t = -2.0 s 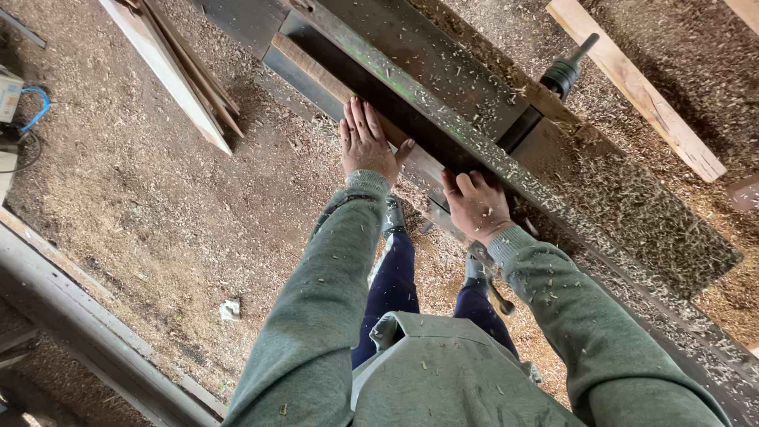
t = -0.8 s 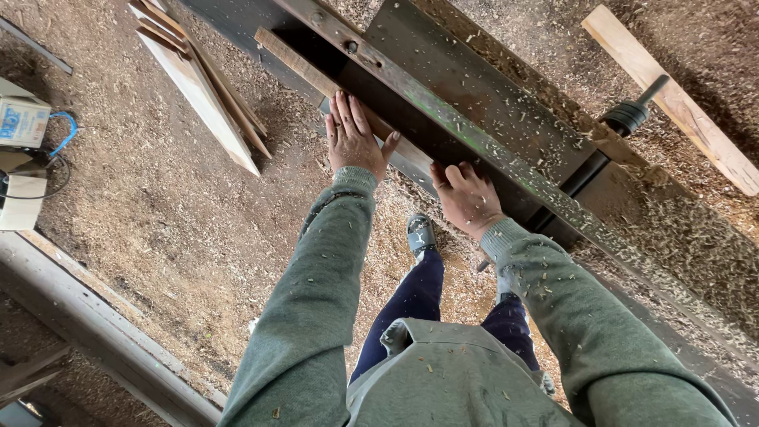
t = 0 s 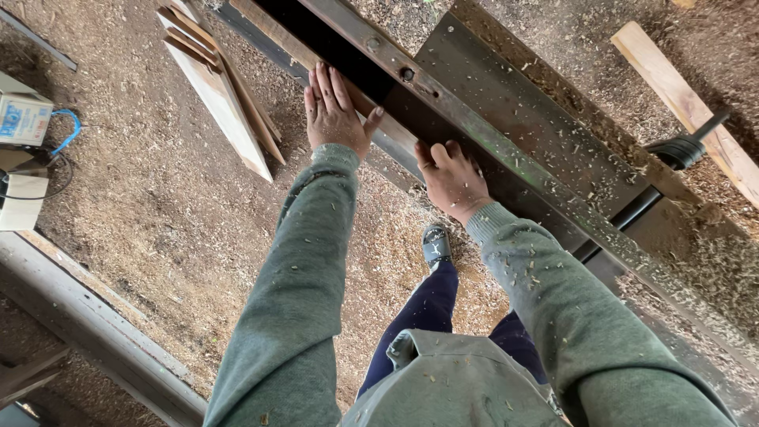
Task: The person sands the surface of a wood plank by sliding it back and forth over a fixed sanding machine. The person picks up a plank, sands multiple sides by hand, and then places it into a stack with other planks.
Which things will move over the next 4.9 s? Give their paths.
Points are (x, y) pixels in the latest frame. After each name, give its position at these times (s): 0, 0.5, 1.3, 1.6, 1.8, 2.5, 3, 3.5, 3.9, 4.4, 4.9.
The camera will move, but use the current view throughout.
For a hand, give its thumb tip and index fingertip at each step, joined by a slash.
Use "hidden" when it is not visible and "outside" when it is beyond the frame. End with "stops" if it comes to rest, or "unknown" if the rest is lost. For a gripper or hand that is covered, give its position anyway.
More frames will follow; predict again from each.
long narrow wooden plank: (379, 121) (382, 138) (413, 318) (464, 416) outside outside (621, 417) (622, 374) (607, 350) (601, 332) (598, 323)
left hand: (381, 107)/(327, 65) (335, 168)/(300, 146) (440, 347)/(429, 314) (498, 416)/(461, 390) outside outside (603, 415)/(570, 370) (615, 372)/(569, 323) (618, 355)/(547, 292) (612, 338)/(540, 277) (604, 323)/(533, 264)
right hand: (431, 175)/(418, 146) (402, 158)/(400, 154) (493, 371)/(483, 334) outside outside outside outside (658, 419)/(647, 399) (648, 387)/(633, 367) (637, 368)/(624, 348) (635, 361)/(622, 340)

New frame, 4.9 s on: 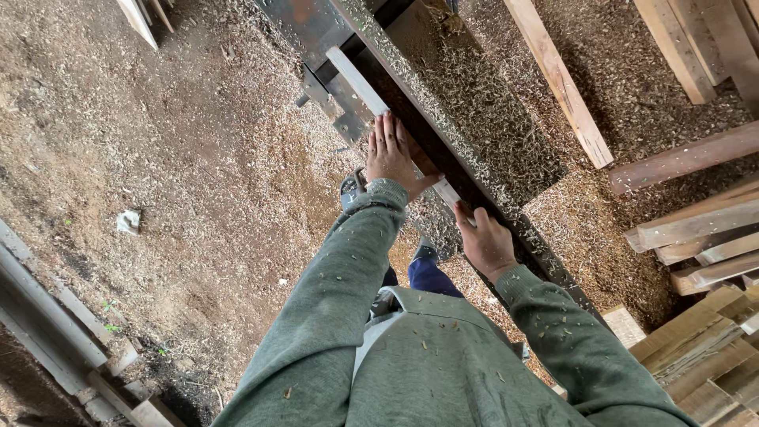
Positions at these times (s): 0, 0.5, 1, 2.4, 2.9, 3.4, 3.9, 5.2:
long narrow wooden plank: (440, 184) (437, 180) (434, 174) (428, 145) (425, 132) (410, 106) (380, 72) (450, 349)
left hand: (442, 178)/(392, 117) (439, 175)/(391, 112) (436, 167)/(390, 102) (432, 139)/(383, 71) (430, 125)/(380, 57) (420, 100)/(367, 33) (333, 85)/(280, 42) (419, 350)/(406, 287)
right hand: (464, 225)/(457, 205) (462, 223)/(453, 202) (459, 219)/(450, 197) (454, 194)/(446, 175) (452, 182)/(443, 163) (441, 162)/(433, 141) (423, 137)/(419, 116) outside/(584, 397)

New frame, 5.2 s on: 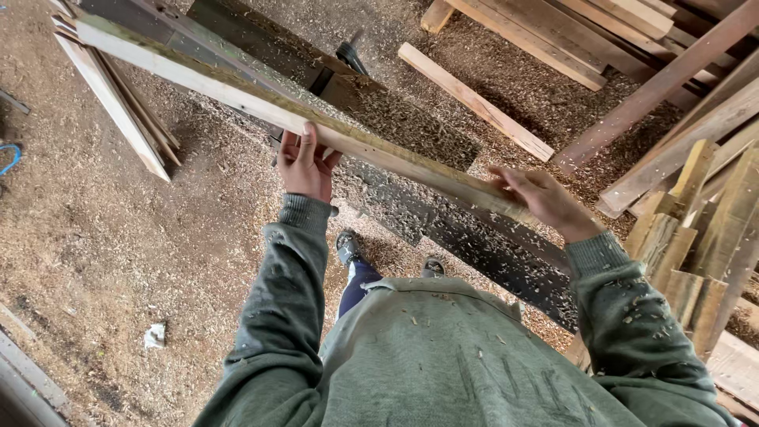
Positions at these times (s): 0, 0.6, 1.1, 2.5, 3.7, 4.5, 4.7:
long narrow wooden plank: (338, 138) (343, 141) (408, 205) (395, 155) (384, 141) (377, 136) (376, 134)
left hand: (307, 128)/(302, 117) (349, 148)/(346, 132) (397, 190)/(379, 198) (408, 150)/(361, 120) (395, 139)/(356, 109) (386, 137)/(341, 105) (384, 133)/(337, 103)
right hand: (506, 179)/(488, 177) (507, 244)/(507, 214) (473, 262)/(480, 227) (429, 195)/(424, 172) (416, 182)/(412, 162) (404, 178)/(399, 154) (401, 178)/(397, 153)

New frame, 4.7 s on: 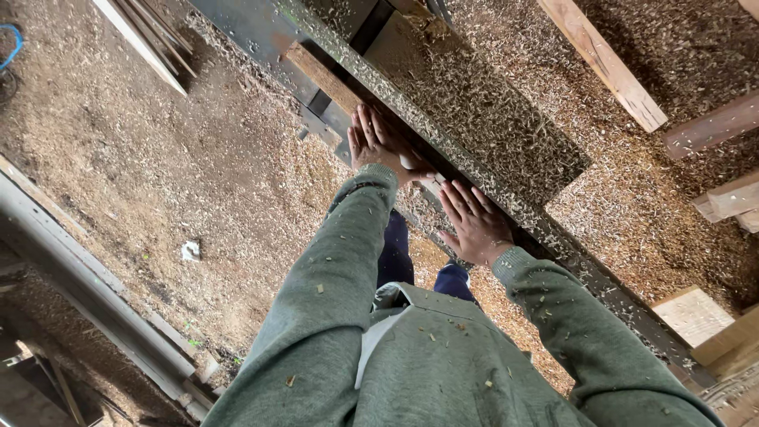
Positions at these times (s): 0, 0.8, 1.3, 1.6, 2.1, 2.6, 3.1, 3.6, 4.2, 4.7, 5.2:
long narrow wooden plank: (421, 166) (412, 158) (409, 153) (405, 145) (401, 142) (380, 123) (363, 92) (336, 63) (311, 6) (282, 26) (282, 134)
left hand: (433, 179)/(374, 107) (426, 168)/(366, 96) (423, 166)/(371, 102) (424, 161)/(364, 92) (418, 158)/(357, 92) (395, 132)/(336, 67) (383, 102)/(333, 50) (353, 75)/(302, 36) (283, 210)/(221, 194) (324, 281)/(299, 272) (265, 161)/(248, 132)
right hand: (440, 232)/(444, 191) (433, 226)/(438, 182) (432, 224)/(436, 180) (433, 217)/(437, 175) (431, 216)/(436, 173) (411, 195)/(415, 150) (390, 166)/(396, 118) (367, 132)/(363, 86) (343, 44)/(328, 29) (267, 18)/(261, 7) (304, 139)/(288, 108)

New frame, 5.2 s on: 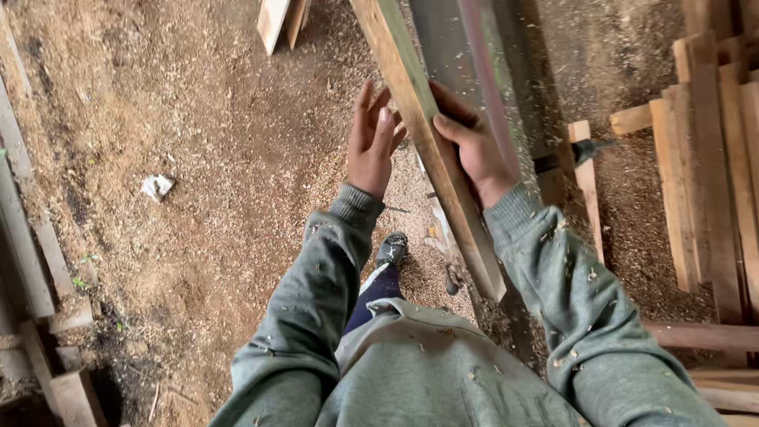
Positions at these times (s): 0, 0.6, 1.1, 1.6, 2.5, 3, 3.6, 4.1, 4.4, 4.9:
long narrow wooden plank: (415, 104) (483, 229) outside (503, 391) (503, 315) (503, 284) (504, 280) (504, 276) (502, 271) (501, 266)
left hand: (387, 116)/(374, 85) (502, 265)/(474, 246) outside (491, 398)/(472, 356) (512, 310)/(493, 231) (510, 274)/(490, 201) (508, 266)/(488, 191) (508, 262)/(489, 189) (509, 260)/(490, 187) (507, 254)/(491, 184)
right hand: (437, 119)/(431, 89) (506, 326)/(526, 286) outside outside (504, 365)/(507, 346) (505, 337)/(506, 320) (505, 331)/(504, 316) (506, 327)/(505, 311) (506, 324)/(506, 308) (504, 319)/(503, 302)

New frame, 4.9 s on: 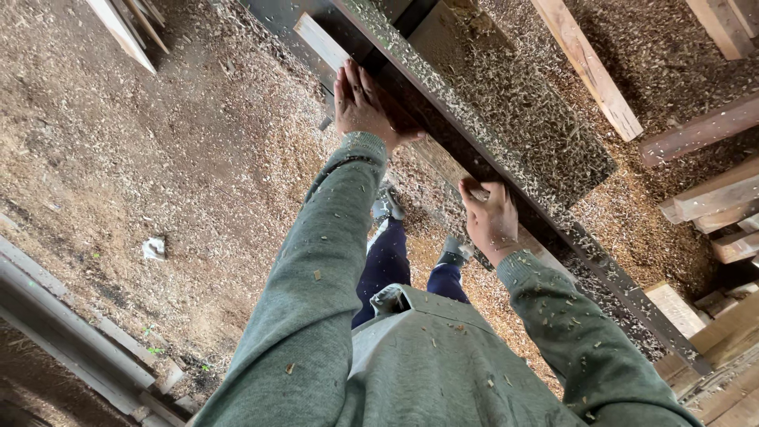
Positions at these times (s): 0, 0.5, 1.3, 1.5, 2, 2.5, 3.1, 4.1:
long narrow wooden plank: (432, 151) (426, 142) (410, 117) (389, 97) (347, 93) (462, 222) (501, 286) (484, 238)
left hand: (421, 135)/(366, 67) (418, 128)/(360, 59) (401, 100)/(343, 23) (380, 82)/outside (290, 57)/(212, 1) (478, 297)/(468, 253) (489, 317)/(466, 287) (475, 236)/(437, 180)
right hand: (470, 203)/(460, 186) (465, 198)/(455, 179) (448, 175)/(440, 158) (432, 157)/(420, 136) (388, 156)/(382, 136) (534, 301)/(513, 278) (541, 358)/(540, 337) (507, 275)/(501, 255)

